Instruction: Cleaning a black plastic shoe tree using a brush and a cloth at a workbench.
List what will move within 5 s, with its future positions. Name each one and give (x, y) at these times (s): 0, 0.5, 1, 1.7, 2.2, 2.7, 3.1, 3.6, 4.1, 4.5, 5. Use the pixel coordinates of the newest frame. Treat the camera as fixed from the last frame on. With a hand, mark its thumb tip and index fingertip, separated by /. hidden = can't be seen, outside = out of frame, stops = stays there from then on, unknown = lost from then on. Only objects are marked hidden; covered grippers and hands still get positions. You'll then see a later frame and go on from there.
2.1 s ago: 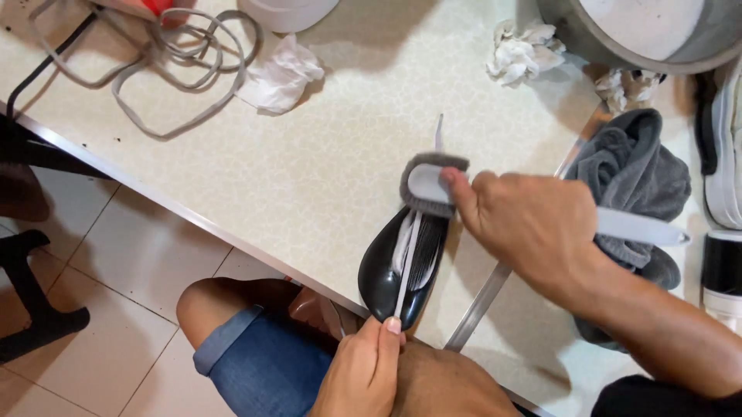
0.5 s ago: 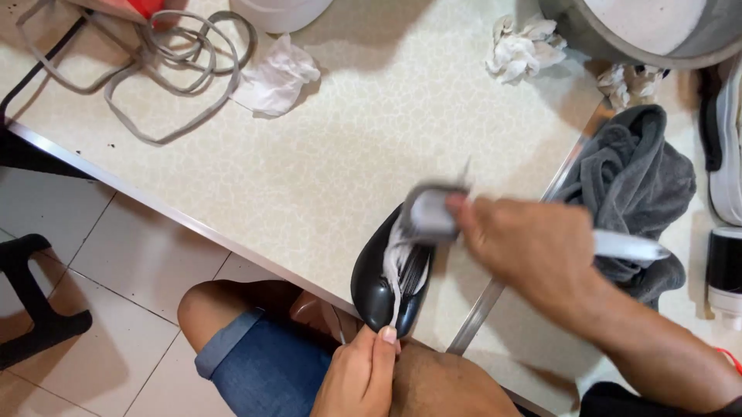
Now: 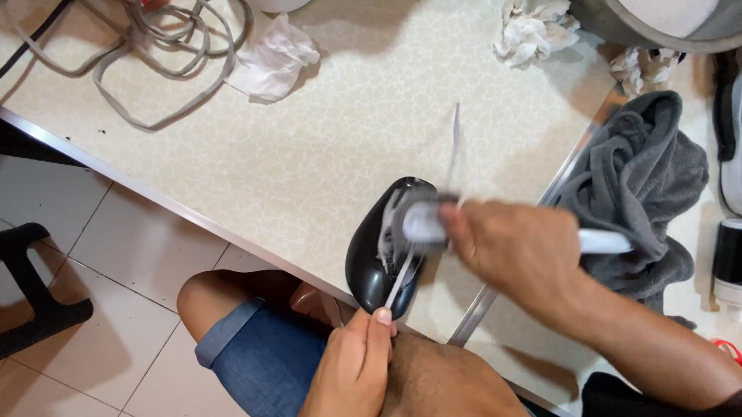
grey long-handled scrub brush: (499, 231) (509, 186) (539, 211) (516, 244) (539, 205) (499, 281) (488, 280) (561, 211) (573, 182) stops
white flat shoelace: (410, 259) (409, 227) (405, 216) (426, 193) (421, 229) (427, 214) (369, 310) (363, 243) (366, 241) (398, 312) (411, 202)
left hand: (383, 310)/(397, 328) (374, 308)/(389, 336) (374, 314)/(391, 341) (387, 313)/(402, 333) (384, 312)/(398, 340) (380, 314)/(396, 341) (378, 317)/(394, 346) (377, 309)/(393, 338) (381, 312)/(395, 333) (386, 314)/(399, 329) (389, 312)/(406, 335)
right hand: (445, 219)/(485, 251) (450, 174)/(489, 216) (485, 189)/(525, 241) (432, 234)/(489, 259) (460, 183)/(513, 230) (431, 257)/(475, 280) (432, 252)/(476, 277) (522, 167)/(547, 202) (468, 195)/(475, 177) (373, 251)/(370, 234) (403, 145)/(404, 160)

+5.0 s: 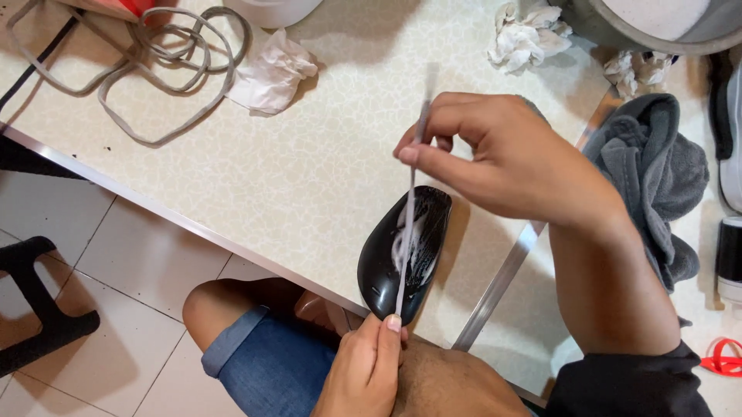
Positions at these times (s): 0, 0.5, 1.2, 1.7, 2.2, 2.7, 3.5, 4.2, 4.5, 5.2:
black plastic shoe tree: (403, 253) (404, 252) (399, 251) (401, 248) (408, 252) (404, 238) (391, 249) (389, 256) (397, 255) (402, 254)
white flat shoelace: (410, 208) (431, 214) (423, 216) (424, 213) (431, 215) (432, 210) (410, 213) (406, 222) (418, 218) (421, 222)
dark grey cloth: (649, 185) (649, 185) (649, 185) (623, 211) (602, 232) (583, 251) (673, 185) stops
left hand: (392, 317)/(409, 341) (392, 318)/(409, 338) (387, 316)/(398, 350) (390, 314)/(405, 344) (397, 317)/(411, 342) (389, 326)/(406, 345) (381, 314)/(397, 344) (378, 320)/(395, 348) (386, 319)/(403, 346) (390, 320)/(404, 349)
right hand: (401, 155)/(402, 169) (496, 96)/(517, 53) (665, 244)/(704, 231) unknown

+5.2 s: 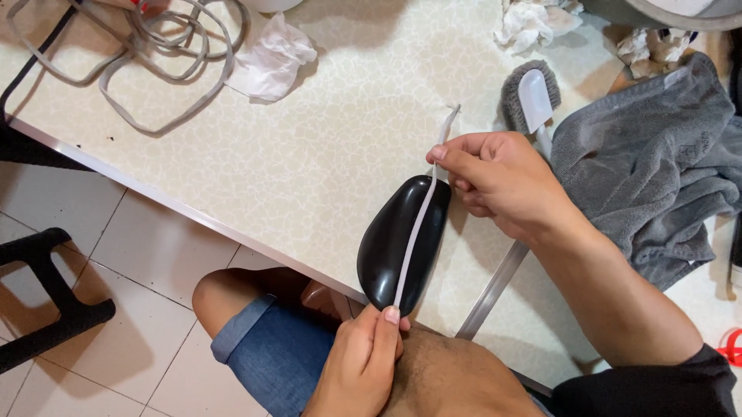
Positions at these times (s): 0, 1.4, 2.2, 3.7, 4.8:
grey long-handled scrub brush: (540, 133) (540, 133) (540, 133) (540, 133) (669, 183)
black plastic shoe tree: (403, 243) (402, 251) (394, 247) (378, 211) (387, 219)
white flat shoelace: (422, 211) (444, 180) (422, 172) (383, 206) (393, 216)
left hand: (391, 309)/(405, 338) (389, 312)/(397, 353) (385, 313)/(401, 328) (367, 286)/(391, 317) (365, 293)/(388, 319)
right hand: (432, 150)/(427, 166) outside/(517, 25) (451, 108)/(433, 80) (522, 165)/(565, 115) (604, 246)/(587, 225)

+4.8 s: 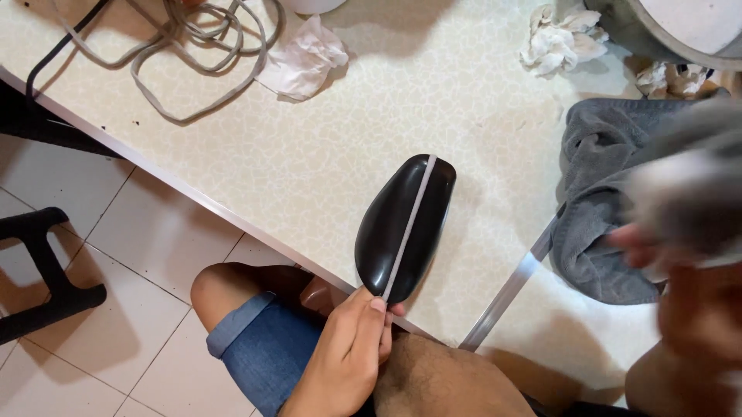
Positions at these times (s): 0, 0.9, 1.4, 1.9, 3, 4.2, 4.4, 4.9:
grey long-handled scrub brush: (690, 214) (541, 257) (521, 288) (505, 293) (557, 236) (565, 238) (532, 202) (569, 236)
white flat shoelace: (410, 225) (411, 238) (426, 209) (420, 217) (413, 235) (410, 241) stops
left hand: (378, 299)/(399, 326) (383, 297)/(407, 300) (387, 297)/(413, 296) (384, 298)/(408, 299) (390, 293)/(410, 308) (388, 300)/(407, 310) (384, 300)/(403, 318) (384, 297)/(403, 311)
right hand: (620, 271)/(605, 249) (483, 281)/(431, 241) (480, 295)/(422, 253) (477, 297)/(425, 251) (491, 249)/(441, 216) (490, 257)/(445, 221) (511, 243)/(468, 198) (485, 247)/(444, 211)

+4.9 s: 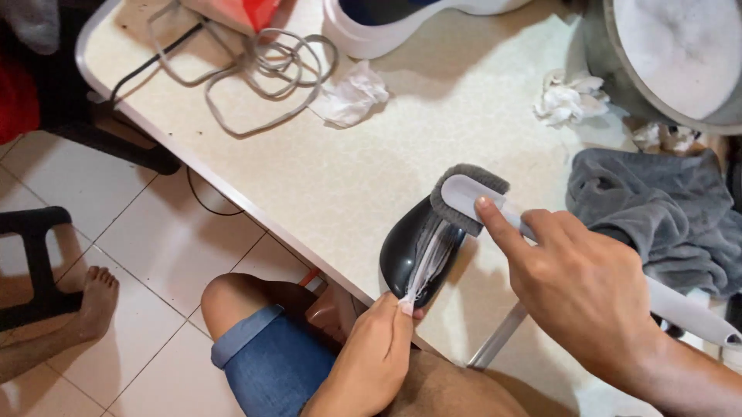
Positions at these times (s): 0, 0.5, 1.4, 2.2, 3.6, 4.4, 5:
grey long-handled scrub brush: (574, 257) (571, 276) (575, 258) (530, 302) (567, 259) (538, 302) (566, 279)
black plastic shoe tree: (422, 248) (425, 243) (423, 243) (429, 241) (423, 240) (433, 238) (429, 246)
white flat shoelace: (428, 254) (426, 254) (430, 249) (439, 235) (427, 246) (442, 229) (427, 261)
left hand: (404, 303)/(418, 320) (405, 303)/(416, 321) (404, 303)/(416, 322) (407, 311)/(429, 302) (404, 305)/(416, 322) (408, 305)/(422, 314) (408, 305)/(420, 320)
right hand: (499, 264)/(463, 229) (492, 285)/(451, 250) (504, 265)/(464, 235) (485, 297)/(443, 268) (494, 261)/(463, 238) (484, 279)/(452, 261) (489, 271)/(453, 253)

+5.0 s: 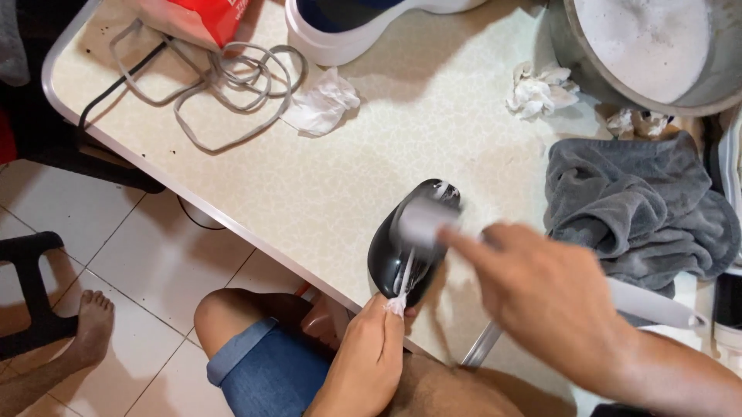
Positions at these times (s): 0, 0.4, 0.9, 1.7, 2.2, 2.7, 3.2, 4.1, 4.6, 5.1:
grey long-handled scrub brush: (543, 270) (541, 238) (556, 244) (526, 294) (460, 275) (450, 267) (455, 254) (451, 277) (450, 266) (443, 262)
black plastic shoe tree: (412, 246) (405, 245) (410, 241) (415, 230) (413, 237) (403, 235) (401, 233) (405, 233) (401, 228) (399, 227)
white flat shoelace: (410, 261) (409, 247) (417, 245) (427, 217) (427, 222) (419, 221) (416, 215) (418, 226) (414, 216) (413, 212)
left hand: (393, 307)/(407, 320) (394, 303)/(409, 315) (396, 303)/(409, 321) (396, 300)/(404, 322) (402, 302)/(408, 323) (392, 303)/(398, 321) (390, 300)/(398, 316) (391, 304)/(401, 315) (388, 294)/(395, 316) (386, 294)/(398, 309)
right hand: (468, 267)/(432, 252) (470, 242)/(442, 227) (479, 251)/(440, 232) (471, 282)/(434, 260) (478, 262)/(438, 245) (468, 269)/(438, 249) (483, 265)/(445, 238) (477, 286)/(444, 252) (464, 253)/(434, 233) (463, 248)/(437, 227)

